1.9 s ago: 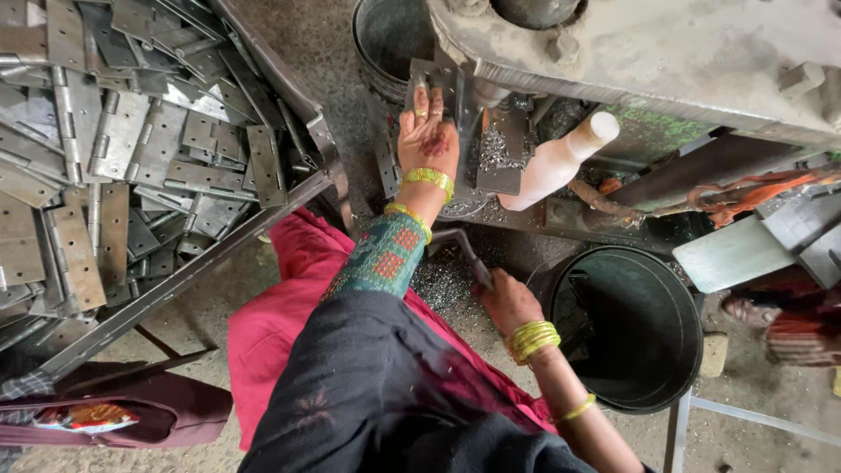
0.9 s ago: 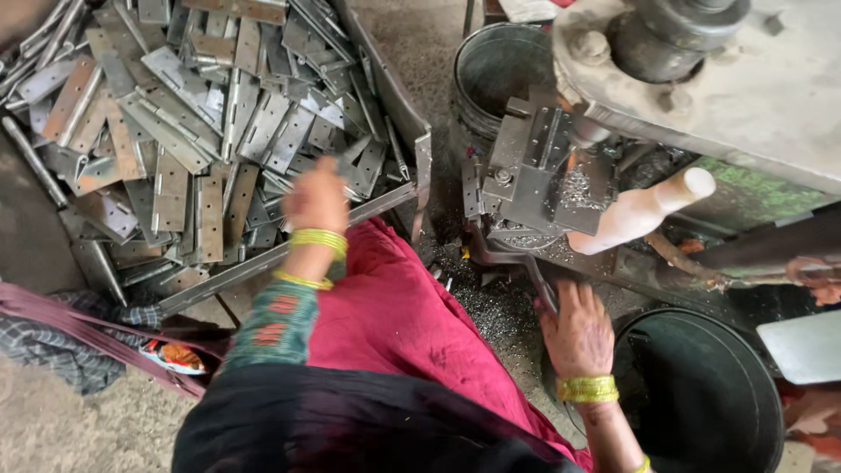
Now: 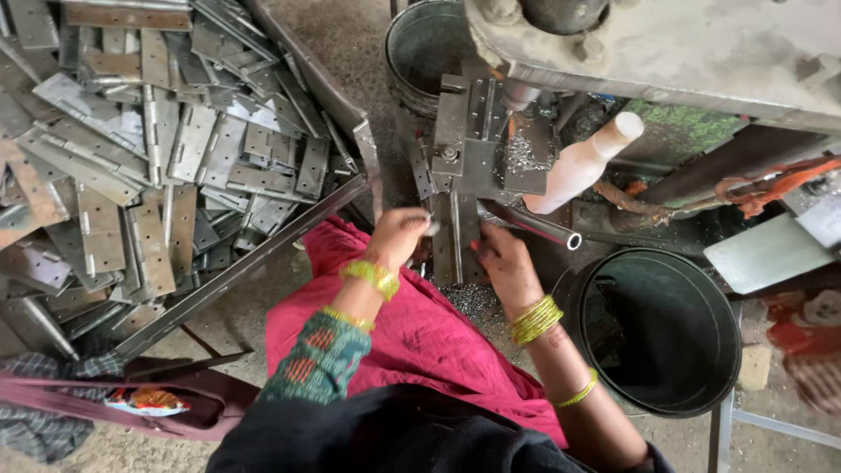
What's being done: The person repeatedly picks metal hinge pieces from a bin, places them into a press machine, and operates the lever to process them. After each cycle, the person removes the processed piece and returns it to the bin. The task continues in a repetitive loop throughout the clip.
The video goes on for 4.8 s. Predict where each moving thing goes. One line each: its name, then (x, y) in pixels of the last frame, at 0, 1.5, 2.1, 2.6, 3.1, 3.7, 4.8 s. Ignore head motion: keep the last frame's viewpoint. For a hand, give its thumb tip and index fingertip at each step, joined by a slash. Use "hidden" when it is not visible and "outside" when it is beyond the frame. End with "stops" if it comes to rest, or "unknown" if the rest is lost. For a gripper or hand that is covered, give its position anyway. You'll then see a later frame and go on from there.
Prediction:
bent metal lever handle: (526, 222) (487, 258) (492, 257) (485, 265) (461, 258) (486, 216) (486, 205)
steel hinge: (456, 239) (468, 125) (474, 119) (465, 114) (451, 116) (431, 138) (415, 130)
left hand: (428, 221)/(436, 222) (462, 166)/(459, 159) (470, 152)/(467, 147) (462, 147)/(456, 135) (455, 137)/(449, 127) (426, 162)/(427, 138) (420, 175)/(411, 150)
right hand: (468, 241)/(470, 213) (491, 290)/(505, 288) (498, 292)/(511, 292) (492, 288)/(508, 287) (476, 288)/(483, 295) (490, 247)/(510, 225) (487, 229)/(498, 216)

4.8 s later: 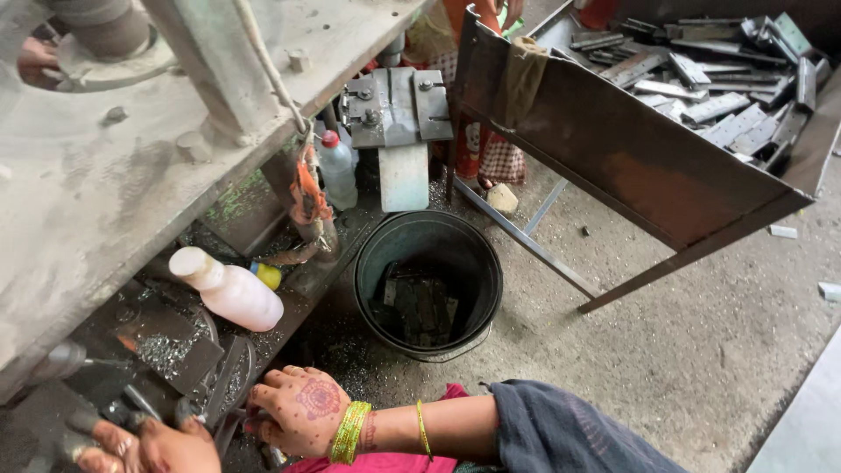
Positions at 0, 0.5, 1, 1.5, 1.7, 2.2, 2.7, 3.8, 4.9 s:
bent metal lever handle: (234, 420) (257, 410) (317, 387) (320, 379) (336, 393) (326, 384) (325, 378) (287, 404) (245, 390)
steel hinge: (138, 405) (159, 395) (180, 381) (176, 358) (185, 376) (154, 361) (129, 360) hidden hidden
steel hinge: hidden hidden hidden hidden hidden hidden hidden outside (210, 362)
left hand: (197, 417)/(162, 415) (231, 413)/(202, 411) (241, 405)/(204, 394) (214, 373)/(196, 365) (222, 394)/(202, 382) (189, 371)/(182, 365) (165, 373)/(160, 368) outside (212, 385)/(186, 373)
right hand: (260, 433)/(257, 407) (295, 406)/(286, 394) (354, 403)/(359, 384) (363, 387)/(368, 370) (368, 406)/(369, 381) (362, 398)/(373, 378) (362, 394)/(371, 376) (312, 392)/(306, 368) (262, 373)/(235, 362)

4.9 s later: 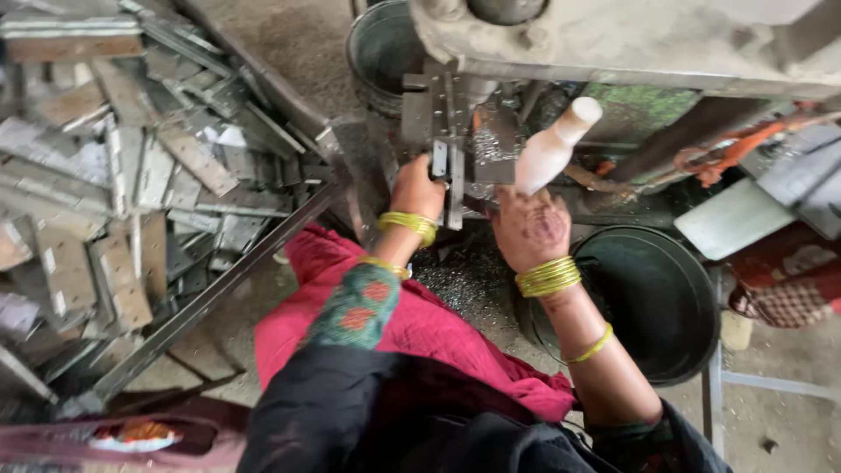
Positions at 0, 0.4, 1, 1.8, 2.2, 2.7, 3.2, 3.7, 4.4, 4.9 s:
bent metal lever handle: (484, 208) (476, 240) (479, 243) (473, 252) (473, 254) (481, 229) (457, 232) (456, 235) (462, 234) (467, 243)
steel hinge: (449, 171) (442, 148) (442, 122) (434, 113) (433, 115) (470, 129) (407, 163) (408, 158) (413, 152) (430, 143)
left hand: (436, 184)/(432, 161) (451, 209)/(443, 181) (435, 166)/(432, 154) (434, 140)/(428, 127) (438, 141)/(431, 129) (464, 161)/(459, 156) (415, 192)/(397, 171) (409, 200)/(398, 172) (411, 201)/(403, 172) (429, 185)/(426, 175)
right hand: (501, 211)/(502, 188) (498, 268)/(504, 254) (491, 273)/(508, 272) (484, 291)/(498, 289) (483, 288)/(497, 272) (480, 245)/(500, 227) (466, 253)/(477, 239) (467, 258)/(479, 243) (471, 254)/(482, 243) (483, 263)/(498, 240)

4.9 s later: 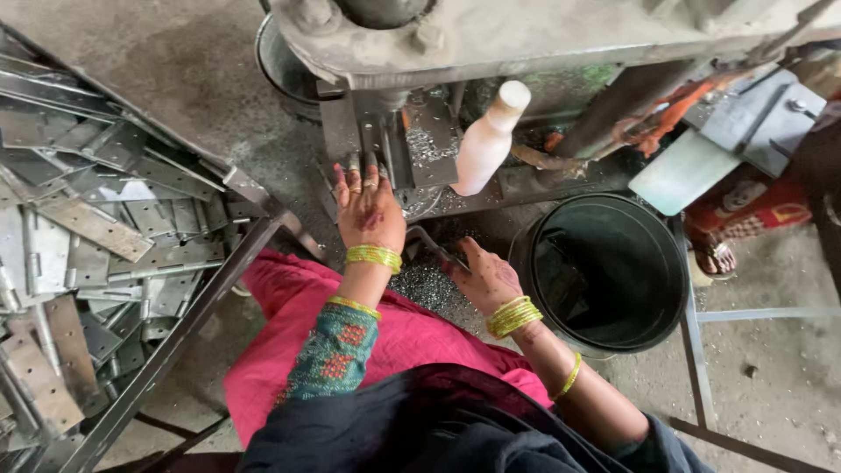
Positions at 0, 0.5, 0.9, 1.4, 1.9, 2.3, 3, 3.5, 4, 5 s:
bent metal lever handle: (434, 246) (439, 260) (444, 252) (443, 261) (443, 272) (449, 251) (462, 257) (459, 266) (433, 265) (431, 244)
steel hinge: (378, 147) (382, 151) (383, 140) (380, 130) (374, 119) (290, 208) hidden hidden hidden hidden
steel hinge: hidden hidden hidden hidden hidden hidden hidden (237, 215) (333, 268) (379, 155)
left hand: (385, 192)/(380, 181) (392, 195)/(389, 189) (390, 188)/(383, 173) (389, 164)/(382, 151) (382, 150)/(371, 146) (317, 219)/(302, 186) (247, 195)/(239, 162) (230, 219)/(234, 194) (335, 293)/(329, 271) (395, 218)/(391, 198)
right hand: (453, 265)/(465, 238) (454, 292)/(468, 284) (460, 294)/(469, 286) (455, 296)/(470, 297) (454, 299)/(470, 296) (482, 271)/(486, 252) (493, 264)/(494, 245) (491, 283)/(492, 262) (365, 305)/(351, 262) (454, 273)/(458, 252)

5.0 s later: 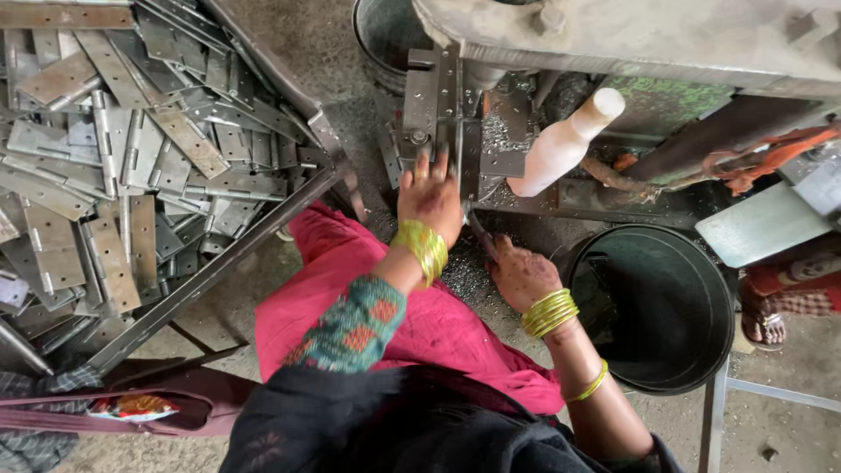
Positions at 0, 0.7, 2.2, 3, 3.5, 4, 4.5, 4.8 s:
bent metal lever handle: (478, 231) (482, 240) (481, 245) (480, 242) (477, 249) (495, 245) (493, 242) (486, 236)
steel hinge: (449, 131) (443, 127) (452, 112) (449, 91) (447, 79) (460, 172) (459, 133) (459, 128)
left hand: (450, 197)/(450, 178) (434, 162)/(430, 135) (453, 155)/(449, 130) (446, 137)/(443, 139) (450, 120)/(445, 105) (459, 214)/(465, 199) (467, 171)/(460, 154) (458, 169)/(450, 137)
right hand: (494, 265)/(502, 245) (499, 276)/(511, 266) (493, 284)/(509, 280) (490, 285)/(507, 282) (486, 286)/(502, 286) (520, 258)/(534, 234) (523, 256)/(529, 242) (514, 257)/(522, 236)

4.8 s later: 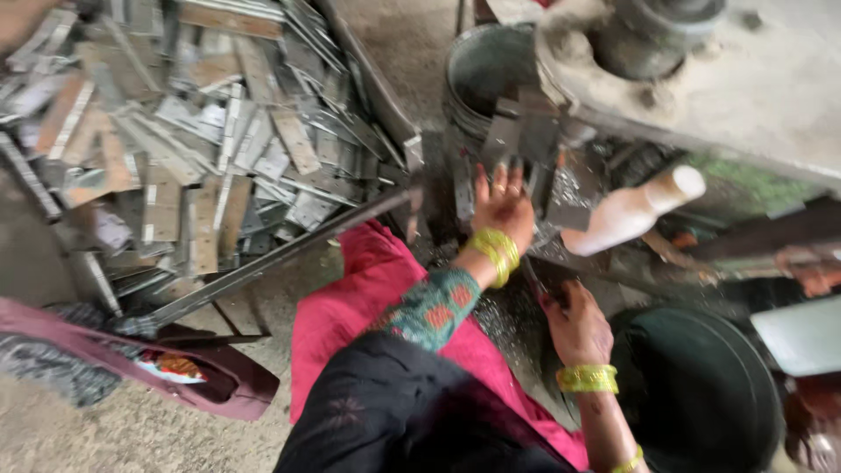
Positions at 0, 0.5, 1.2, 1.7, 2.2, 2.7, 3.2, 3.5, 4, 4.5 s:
bent metal lever handle: (531, 276) (519, 291) (521, 290) (516, 289) (514, 291) (522, 275) (521, 269) (528, 275) (535, 313) (535, 313)
steel hinge: (523, 171) (518, 175) (521, 170) (523, 148) (527, 129) (331, 183) hidden hidden hidden hidden
steel hinge: hidden hidden hidden hidden hidden hidden hidden hidden (311, 177) (372, 205)
left hand: (515, 208)/(512, 177) (514, 204)/(516, 191) (514, 202)/(511, 182) (516, 185)/(513, 164) (529, 155)/(523, 137) (343, 201)/(348, 183) (344, 181)/(346, 182) (336, 177)/(338, 171) (311, 190)/(306, 169) (359, 219)/(361, 197)
right hand: (554, 302)/(565, 283) (517, 325)/(532, 327) (519, 327)/(532, 326) (516, 328)/(527, 334) (518, 319)/(533, 318) (558, 296)/(571, 279) (550, 293)/(560, 274) (548, 295)/(555, 279) (471, 290)/(478, 274) (423, 273)/(426, 250)

